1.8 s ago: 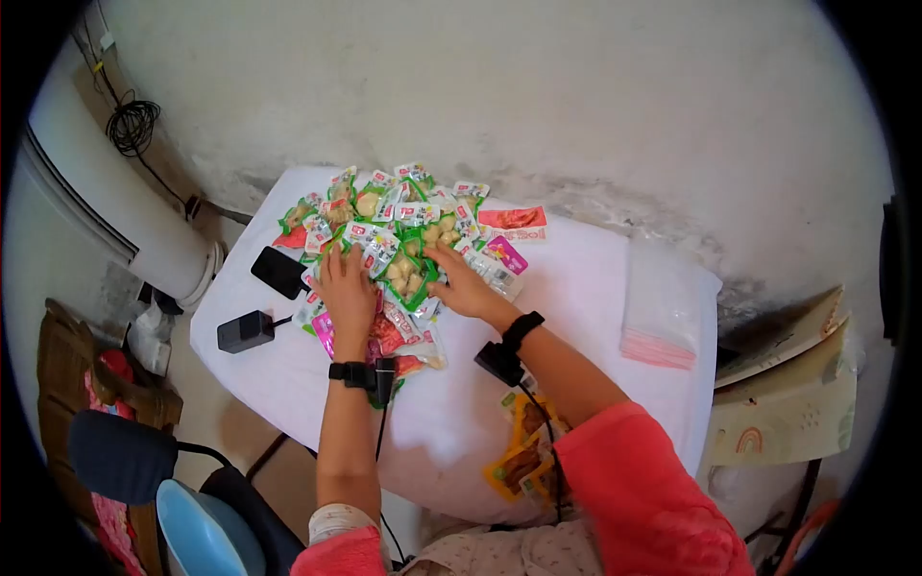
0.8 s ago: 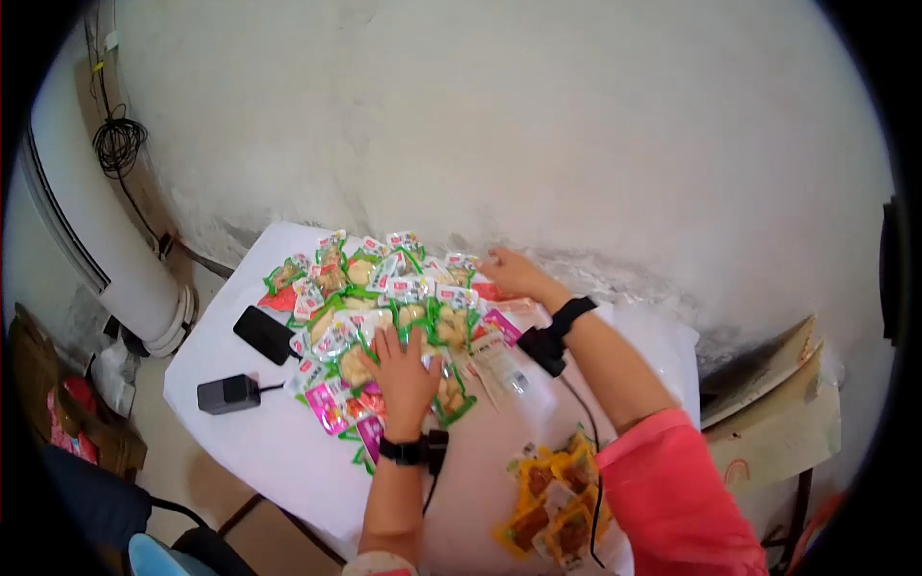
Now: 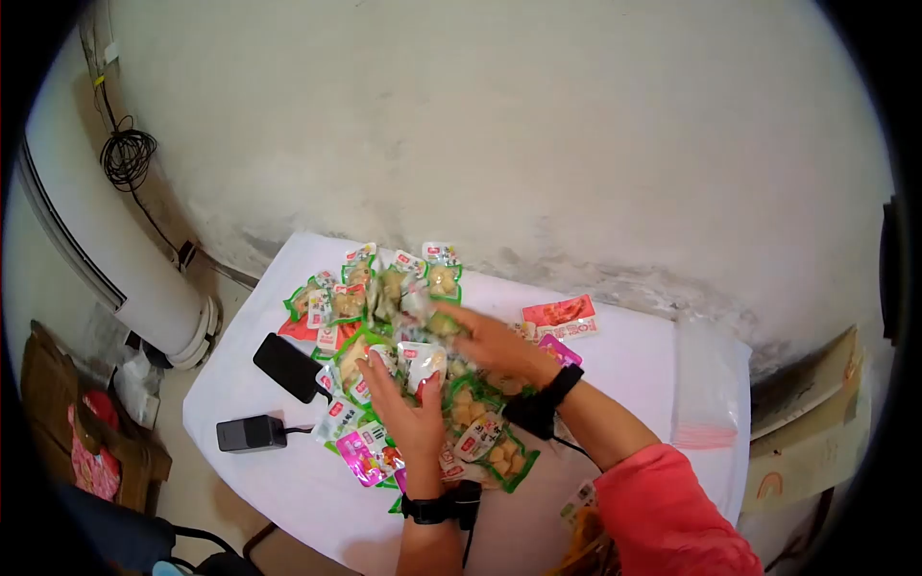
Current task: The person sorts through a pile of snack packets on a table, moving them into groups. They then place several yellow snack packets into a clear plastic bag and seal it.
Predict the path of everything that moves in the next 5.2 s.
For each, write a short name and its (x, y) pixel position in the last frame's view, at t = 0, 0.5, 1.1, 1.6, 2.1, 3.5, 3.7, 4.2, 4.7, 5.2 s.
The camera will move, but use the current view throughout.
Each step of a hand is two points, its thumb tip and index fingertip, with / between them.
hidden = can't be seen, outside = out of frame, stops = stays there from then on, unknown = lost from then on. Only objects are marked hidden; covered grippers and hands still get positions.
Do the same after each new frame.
green packet of pale snacks: hidden (385, 388) (381, 410) (359, 410) (430, 386) (331, 393) (309, 401) (292, 407) (257, 431) (259, 428)
red snack packet: hidden hidden hidden hidden hidden (422, 435) (424, 421) (455, 303) (445, 310) (445, 310)
white-backed snack packet: hidden hidden hidden hidden hidden hidden hidden (382, 425) (382, 425) (354, 409)
left hand: (434, 374)/(371, 350) (397, 383)/(392, 365) (355, 401)/(367, 373) (323, 415)/(344, 381) (432, 384)/(420, 369) (324, 390)/(328, 377) (297, 404)/(301, 384) (278, 414)/(283, 393) (245, 443)/(242, 420) (249, 440)/(248, 418)
right hand: (454, 335)/(439, 297) (433, 424)/(412, 380) (480, 393)/(477, 381) (388, 363)/(413, 321) (441, 336)/(447, 326) (455, 479)/(410, 422) (447, 457)/(408, 398) (467, 312)/(458, 284) (369, 434)/(387, 365) (394, 419)/(396, 388)

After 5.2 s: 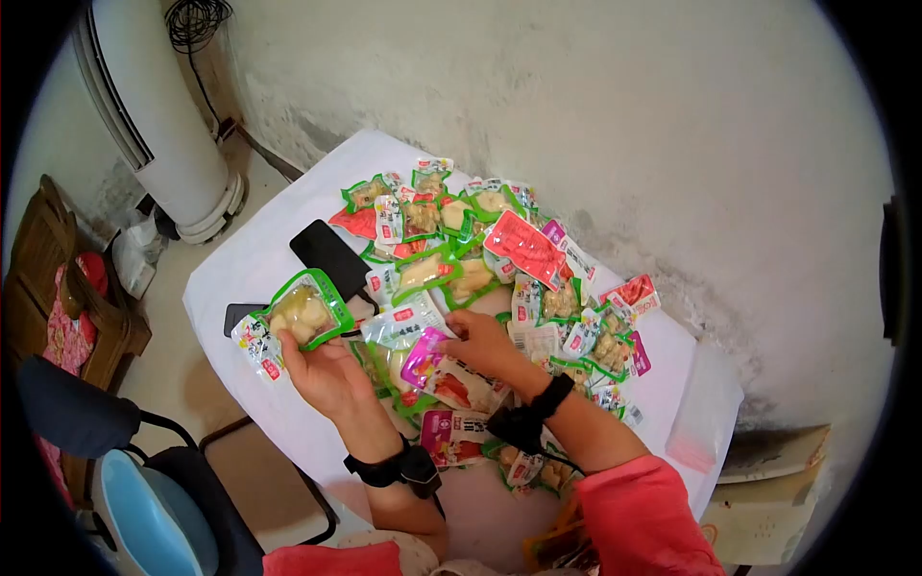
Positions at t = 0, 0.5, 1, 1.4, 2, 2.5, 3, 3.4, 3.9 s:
green packet of pale snacks: (294, 320) (294, 321) (294, 319) (297, 317) (301, 315) (416, 278) hidden hidden hidden
pink-topped beige snack packet: (451, 374) (509, 280) (520, 289) (520, 289) (520, 289) (561, 284) (586, 296) (573, 302) (573, 302)
pink-topped beige snack packet: (458, 436) (458, 436) (458, 436) (458, 436) (512, 345) (499, 356) stops
white-backed snack packet: (403, 323) (503, 208) (509, 209) (509, 209) hidden hidden hidden hidden hidden
light green packet of pale snacks: hidden (417, 358) (415, 340) (485, 291) (464, 278) hidden hidden hidden hidden
left hand: (279, 331)/(282, 304) (276, 333)/(277, 306) (275, 332)/(277, 304) (278, 330)/(280, 303) (281, 328)/(283, 301) (425, 297)/(386, 268) (540, 344)/(547, 298) (584, 463)/(627, 431) (532, 482)/(563, 443)
right hand: (437, 344)/(445, 313) (499, 259)/(513, 219) (393, 373)/(394, 322) (505, 268)/(511, 243) (450, 338)/(426, 311) (571, 332)/(579, 287) (643, 533)/(677, 493) (621, 544)/(657, 507) (623, 427)/(643, 391)

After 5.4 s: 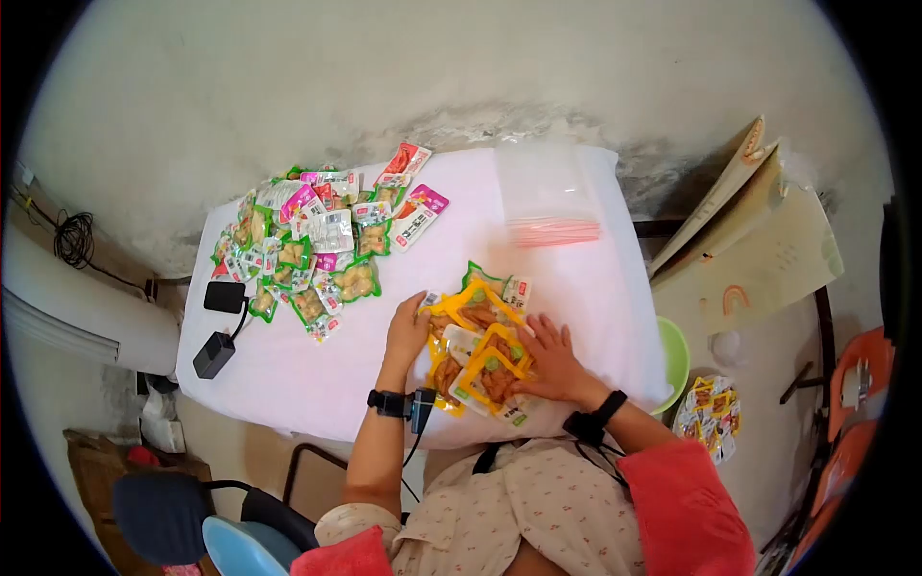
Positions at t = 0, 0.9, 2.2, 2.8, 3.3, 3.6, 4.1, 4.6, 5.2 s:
bunch of yellow snack packets: (475, 353) (478, 356) (465, 358) (367, 293) (342, 264) (346, 257) (367, 257) (373, 296) (373, 296)
left hand: (423, 307)/(416, 286) (397, 238)/(402, 233) (468, 400)/(417, 347) (401, 340)/(355, 310) (376, 322)/(329, 297) (381, 324)/(336, 295) (362, 320)/(330, 298) (354, 318)/(330, 297) (423, 356)/(412, 336)
right hand: (513, 386)/(523, 324) (514, 389)/(515, 335) (515, 420)/(511, 352) (414, 338)/(402, 281) (383, 323)/(377, 271) (385, 313)/(385, 262) (423, 276)/(425, 239) (569, 221)/(571, 221) (568, 214)/(572, 215)

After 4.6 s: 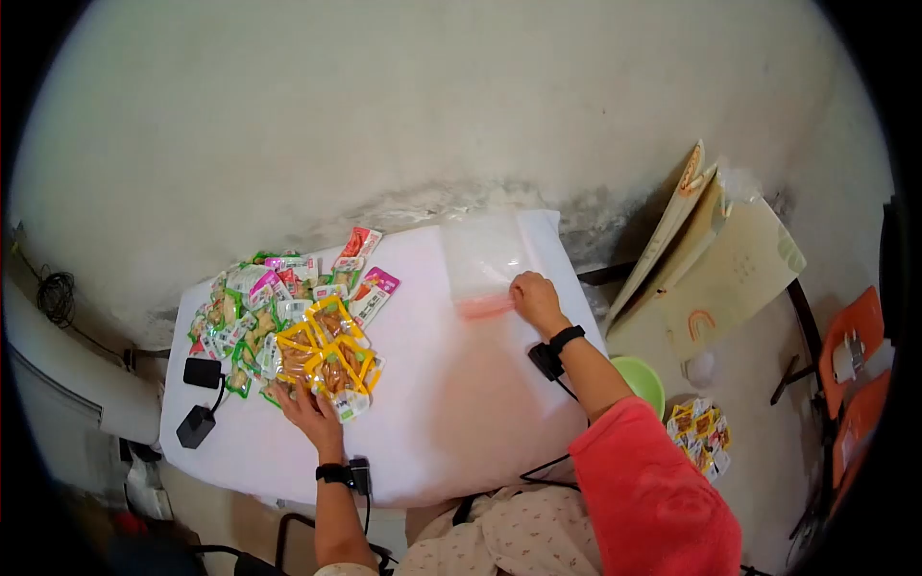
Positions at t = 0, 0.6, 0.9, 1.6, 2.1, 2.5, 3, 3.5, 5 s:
clear plastic zip bag: (484, 259) (488, 257) (490, 262) (428, 372) (430, 396) (418, 338) (437, 361) (437, 377) (444, 364)
yellow snack packet: hidden hidden hidden (349, 403) (349, 403) (350, 403) (351, 404) (351, 405) (464, 437)
left hand: (320, 393)/(297, 375) (387, 425)/(375, 407) (385, 423)/(371, 407) (415, 421)/(389, 406) (416, 438)/(416, 431) (301, 376)/(291, 351) (388, 382)/(387, 363) (383, 427)/(357, 415) (446, 448)/(447, 446)
right hand: (512, 287)/(514, 286) (509, 281)/(513, 282) (506, 278)/(509, 279) (464, 405)/(465, 403) (480, 410)/(478, 408) (513, 295)/(514, 280) (490, 341)/(475, 324) (496, 391)/(496, 386) (497, 397)/(493, 386)

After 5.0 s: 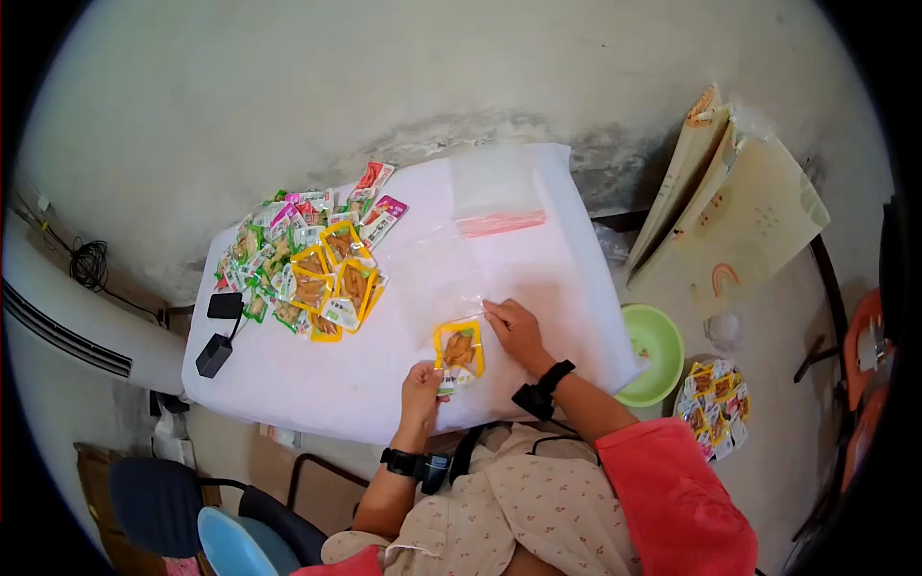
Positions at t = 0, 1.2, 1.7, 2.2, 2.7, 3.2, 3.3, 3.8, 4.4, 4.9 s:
clear plastic zip bag: (438, 274) (431, 300) (435, 285) (435, 286) (438, 285) (436, 301) (436, 304) (436, 304) (444, 302) (435, 298)
yellow snack packet: (458, 354) (450, 294) (454, 276) (447, 254) (441, 265) stops
yellow snack packet: (350, 292) (350, 292) (350, 292) (350, 292) (350, 292) (351, 289) (354, 287) (354, 299) (521, 369) (475, 352)
left hand: (440, 365)/(442, 364) (458, 370)/(453, 352) (473, 336)/(470, 312) (468, 314)/(454, 283) (476, 327)/(451, 301) (374, 311)/(353, 286) (373, 297)/(350, 272) (335, 305)/(336, 303) (454, 365)/(439, 339) (440, 345)/(439, 340)
right hand: (491, 312)/(487, 300) (471, 317)/(476, 295) (489, 319)/(482, 305) (490, 321)/(483, 308) (494, 321)/(487, 312) (498, 315)/(493, 307) (496, 321)/(492, 307) (465, 341)/(463, 314) (535, 367)/(525, 361) (482, 349)/(475, 345)

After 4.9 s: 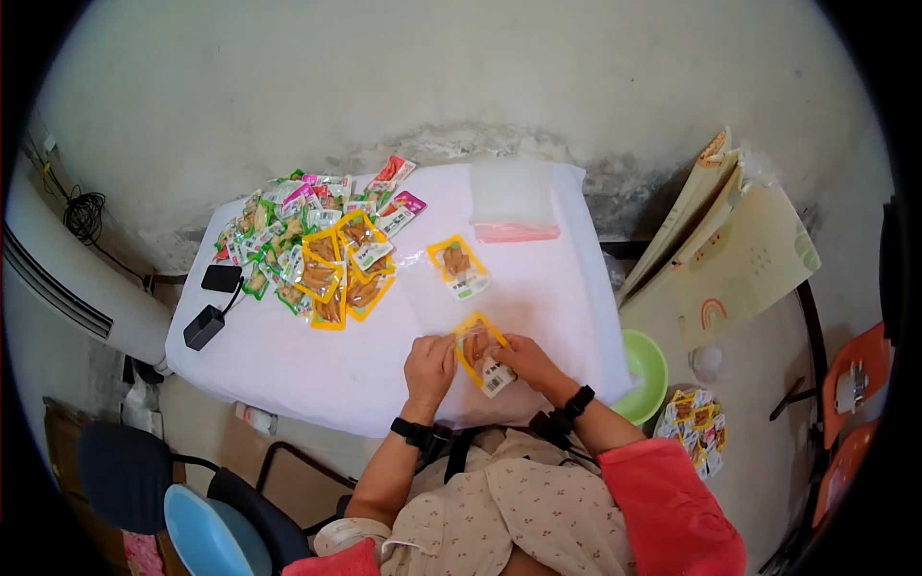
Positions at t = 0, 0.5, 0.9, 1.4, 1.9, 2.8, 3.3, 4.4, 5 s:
yellow snack packet: (483, 353) (463, 335) (440, 306) (429, 289) stops
yellow snack packet: (316, 276) (316, 276) (316, 276) (316, 276) (316, 276) (324, 277) (400, 354) (517, 374) (510, 368)
left hand: (451, 342)/(452, 337) (457, 348)/(458, 343) (455, 348)/(456, 342) (454, 348)/(455, 341) (459, 352)/(459, 345) (328, 292)/(315, 264) (364, 351)/(373, 350) (462, 350)/(462, 346) (455, 342)/(456, 337)
right hand: (491, 350)/(483, 347) (496, 357)/(495, 337) (478, 330)/(469, 316) (487, 298)/(455, 301) (484, 291)/(454, 295) (485, 368)/(481, 360) (488, 365)/(484, 336) (538, 368)/(530, 364) (531, 362)/(524, 356)

